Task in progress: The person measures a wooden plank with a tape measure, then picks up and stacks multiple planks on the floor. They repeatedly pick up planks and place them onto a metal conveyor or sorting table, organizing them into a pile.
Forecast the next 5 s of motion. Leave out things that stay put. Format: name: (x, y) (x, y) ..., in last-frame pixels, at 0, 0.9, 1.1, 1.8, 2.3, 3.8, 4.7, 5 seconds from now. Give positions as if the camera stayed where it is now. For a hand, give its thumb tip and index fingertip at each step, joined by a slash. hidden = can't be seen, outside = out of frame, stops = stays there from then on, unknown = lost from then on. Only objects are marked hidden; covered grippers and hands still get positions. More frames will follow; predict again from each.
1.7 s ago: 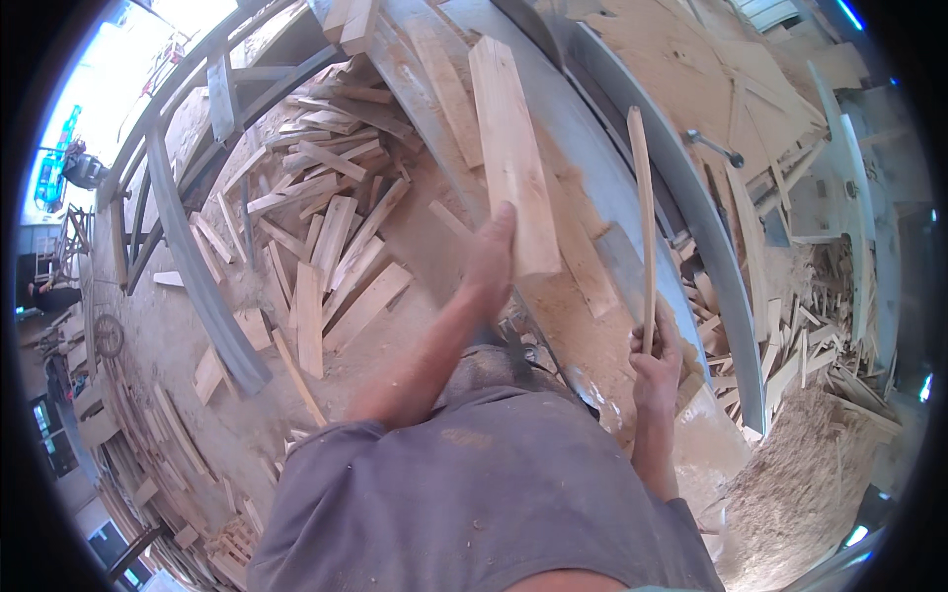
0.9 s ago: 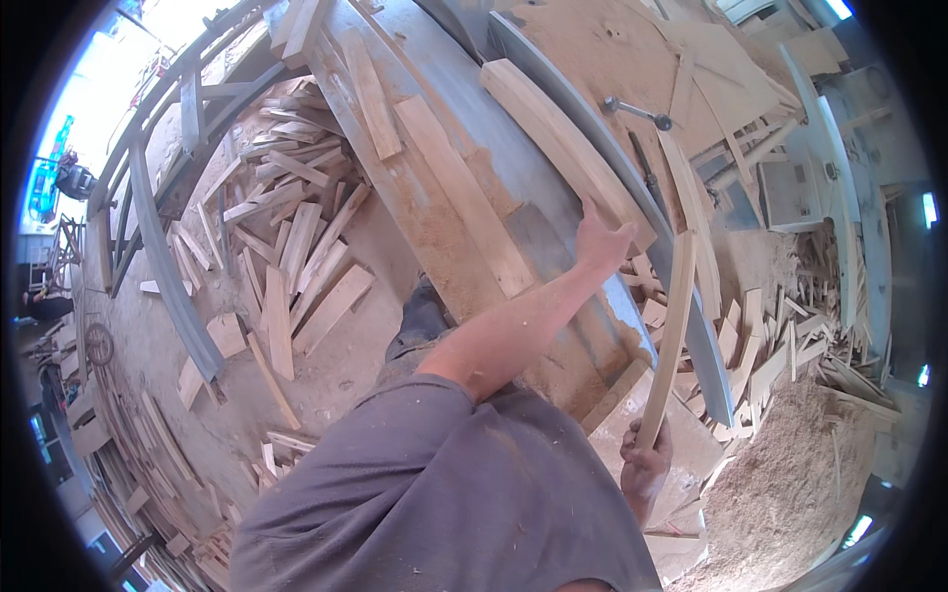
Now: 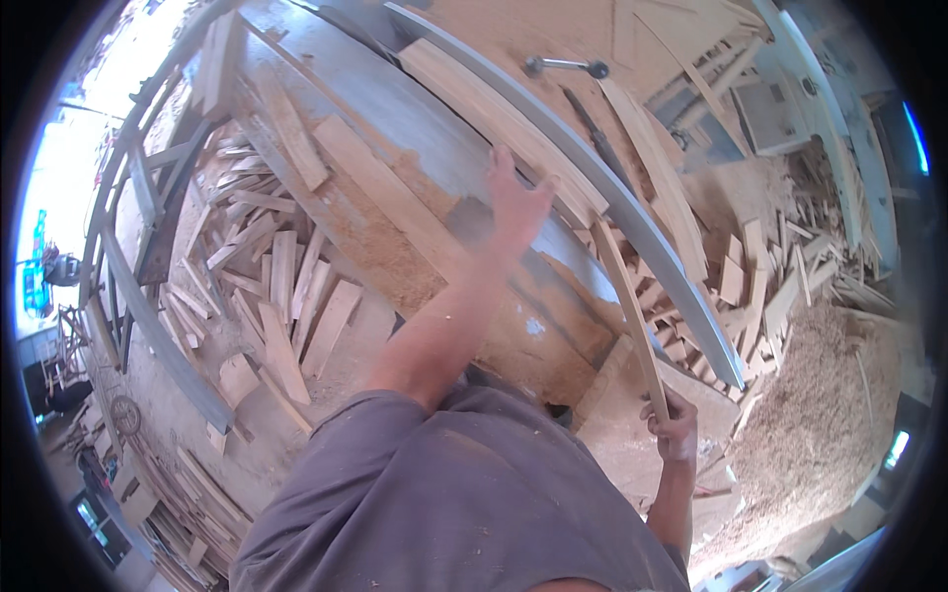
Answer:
thick wooden plank: (508, 126) (481, 98) (477, 94) (450, 65) (400, 47) (322, 4) outside outside
thin wooden push stick: (634, 318) (611, 283) (603, 275) (571, 226) (531, 181) (417, 67) hidden hidden
left hand: (554, 184)/(501, 149) (523, 149)/(473, 117) (516, 142)/(468, 112) (511, 137)/(476, 115) (574, 219)/(566, 205) (414, 249)/(397, 210) (210, 206)/(208, 193) (192, 185)/(187, 174)
right hand: (658, 429)/(650, 383) (649, 393)/(636, 347) (641, 383)/(631, 339) (613, 348)/(606, 297) (585, 305)/(580, 248) (468, 112)/(454, 79) (369, 197)/(361, 160) (362, 188)/(361, 157)

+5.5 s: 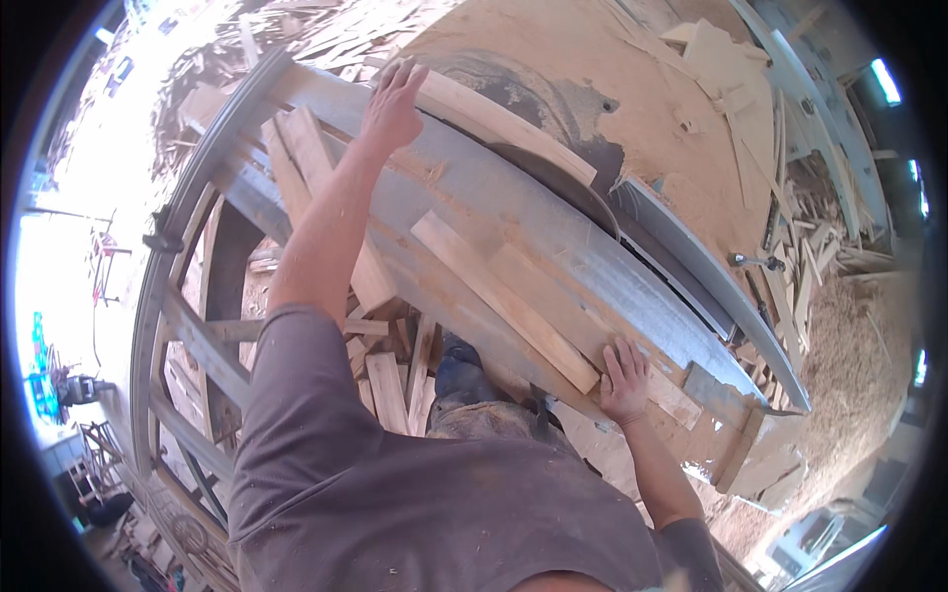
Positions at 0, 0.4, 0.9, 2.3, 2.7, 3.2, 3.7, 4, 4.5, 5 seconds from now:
thick wooden plank: (496, 121) (490, 114) (394, 156) (515, 234) (767, 394) (655, 553) (526, 574) (515, 580) (479, 583) outside
pair of wooden planks: (314, 185) (314, 185) (314, 185) (466, 384) (683, 485) (777, 473) (736, 516) (686, 544) (642, 586) outside
left hand: (412, 109)/(424, 69) (413, 102)/(434, 63) (383, 181)/(398, 200) (390, 305)/(384, 263) (748, 446)/(745, 401) (789, 476)/(783, 470) (733, 551)/(729, 547) (678, 571)/(683, 563) (647, 589)/(645, 583) outside
right hand: (607, 378)/(608, 349) (607, 380)/(610, 351) (453, 277)/(465, 245) (601, 499)/(654, 425) (701, 552)/(736, 512) (657, 575)/(656, 567) (537, 586)/(535, 580) outside outside outside

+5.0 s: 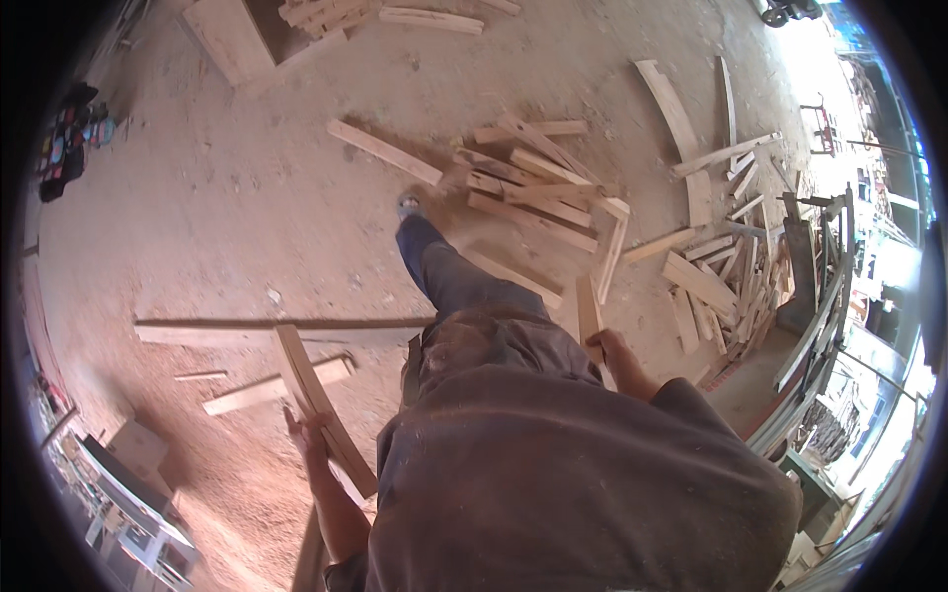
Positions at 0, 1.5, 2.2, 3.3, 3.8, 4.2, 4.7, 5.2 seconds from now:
thick wooden plank: (590, 315) outside outside outside outside hidden hidden hidden
pair of wooden planks: (321, 407) outside outside outside outside hidden hidden hidden
left hand: (316, 417)/(287, 404) outside outside outside (274, 68)/(282, 61) (279, 95)/(287, 84) (433, 108)/(441, 98) (558, 314)/(564, 306)
right hand: (589, 333)/(588, 333) outside outside (406, 53)/(410, 54) (325, 285)/(334, 287) (254, 369)/(259, 373) (312, 361)/(327, 365) (319, 364)/(321, 362)

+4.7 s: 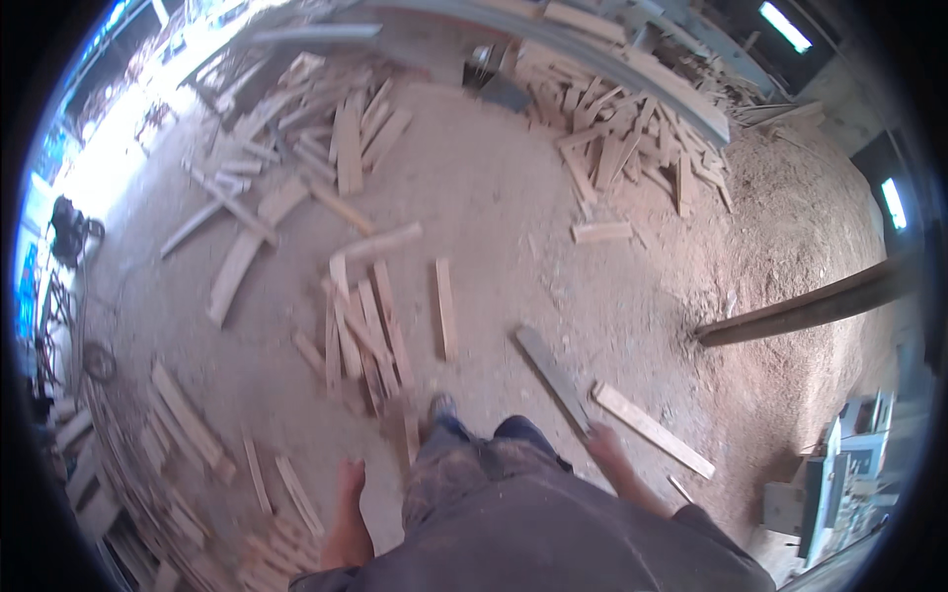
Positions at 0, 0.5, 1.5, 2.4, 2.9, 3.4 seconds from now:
wide wooden slab: (585, 22) (585, 22) (585, 22) (558, 14) (559, 35) (568, 42)
left hand: (356, 464)/(344, 462) (433, 288)/(426, 283) (476, 86)/(466, 90) (520, 13)/(514, 14) (517, 16)/(514, 18) (527, 21)/(523, 21)
right hand: (583, 442)/(581, 427) (588, 428)/(587, 426) (594, 112)/(594, 111) (593, 51)/(604, 59) (626, 95)/(631, 102) (634, 97)/(641, 105)

